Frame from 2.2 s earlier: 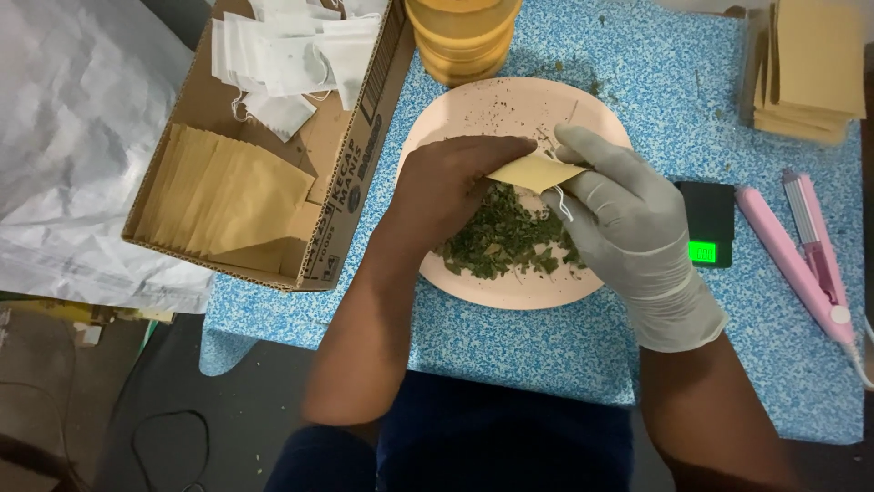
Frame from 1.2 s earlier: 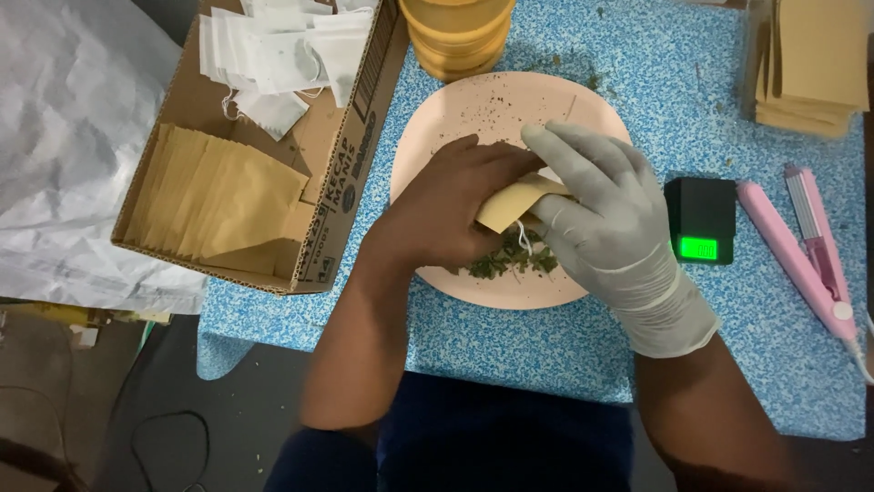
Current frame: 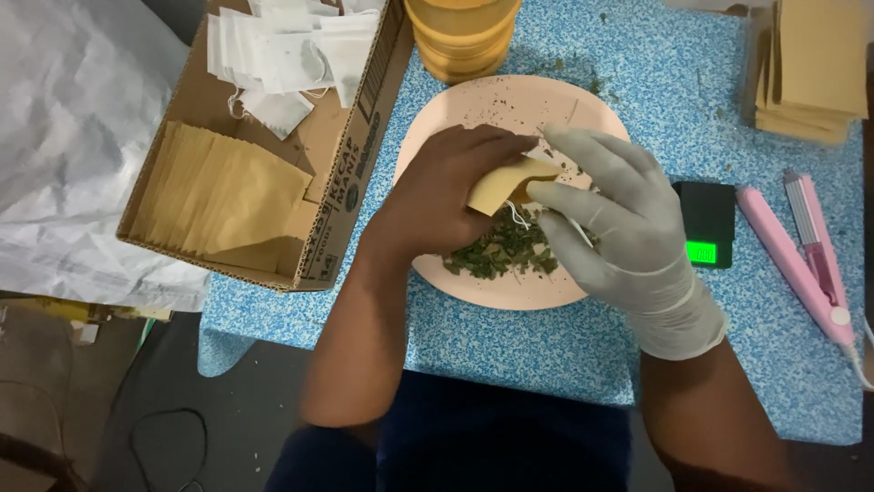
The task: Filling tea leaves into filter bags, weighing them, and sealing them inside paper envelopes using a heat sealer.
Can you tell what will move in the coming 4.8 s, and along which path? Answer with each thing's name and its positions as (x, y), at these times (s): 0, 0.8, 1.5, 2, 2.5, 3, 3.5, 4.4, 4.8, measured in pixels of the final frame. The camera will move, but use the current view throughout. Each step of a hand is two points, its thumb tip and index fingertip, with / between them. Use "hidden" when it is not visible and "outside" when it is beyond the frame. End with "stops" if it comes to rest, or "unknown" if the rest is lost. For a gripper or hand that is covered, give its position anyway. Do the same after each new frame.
left hand: (509, 209)/(536, 143) (499, 214)/(542, 142) (508, 212)/(543, 141) (506, 212)/(542, 145) (500, 222)/(546, 153) (502, 213)/(542, 144) (514, 206)/(547, 136) (512, 172)/(510, 165) (528, 165)/(530, 148)
right hand: (547, 195)/(536, 189) (553, 176)/(560, 160) (589, 181)/(544, 194) (570, 187)/(527, 185) (556, 212)/(544, 206) (557, 188)/(538, 180) (547, 180)/(531, 162) (600, 170)/(591, 122) (575, 175)/(604, 112)

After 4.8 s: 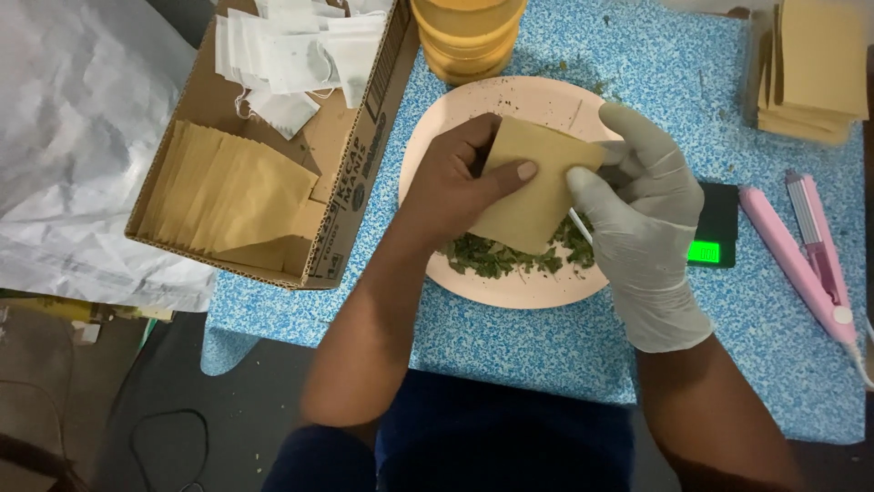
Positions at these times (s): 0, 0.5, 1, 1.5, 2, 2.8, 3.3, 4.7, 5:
brown paper envelope: (531, 184) (533, 197) (534, 195) (532, 196) (536, 193) (494, 165) (537, 193) (737, 272) (734, 279)
pink heat sealer: (807, 256) (807, 256) (807, 256) (807, 256) (807, 256) (807, 256) (836, 249) outside (866, 293)
left hand: (533, 164)/(535, 148) (534, 161)/(523, 167) (522, 150)/(479, 178) (524, 147)/(493, 178) (530, 150)/(530, 143) (481, 122)/(428, 150) (530, 150)/(523, 163) (747, 236)/(741, 213) (737, 237)/(739, 205)
right hand: (579, 174)/(608, 112) (571, 172)/(613, 106) (572, 170)/(618, 105) (579, 164)/(624, 104) (584, 160)/(626, 107) (679, 146)/(675, 116) (764, 216)/(821, 250) (832, 324)/(858, 239) (807, 308)/(830, 235)

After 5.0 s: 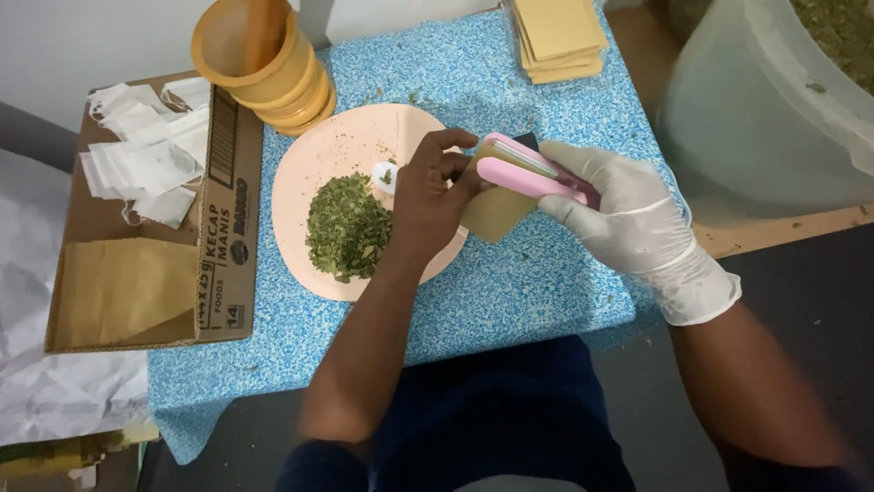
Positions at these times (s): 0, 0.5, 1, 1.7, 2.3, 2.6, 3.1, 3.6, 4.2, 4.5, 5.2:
brown paper envelope: (500, 200) (493, 202) (482, 202) (385, 230) (343, 203) (337, 192) (336, 177) (342, 179) (342, 190) stops
pink heat sealer: (538, 172) (527, 172) (509, 173) (378, 222) (329, 191) (319, 179) (323, 148) (333, 150) (329, 161) stops
left hand: (483, 168)/(476, 145) (486, 176)/(472, 144) (477, 172)/(458, 139) (359, 235)/(336, 206) (330, 193)/(307, 162) (335, 184)/(316, 154) (331, 185)/(309, 156) (335, 189)/(319, 169) (331, 192)/(329, 174) stops
right hand: (543, 200)/(547, 142) (533, 197)/(536, 146) (518, 188)/(524, 148) (416, 218)/(417, 179) (370, 190)/(366, 154) (363, 183)/(358, 146) (373, 161)/(367, 121) (384, 164)/(379, 128) (376, 179)/(370, 141) stops

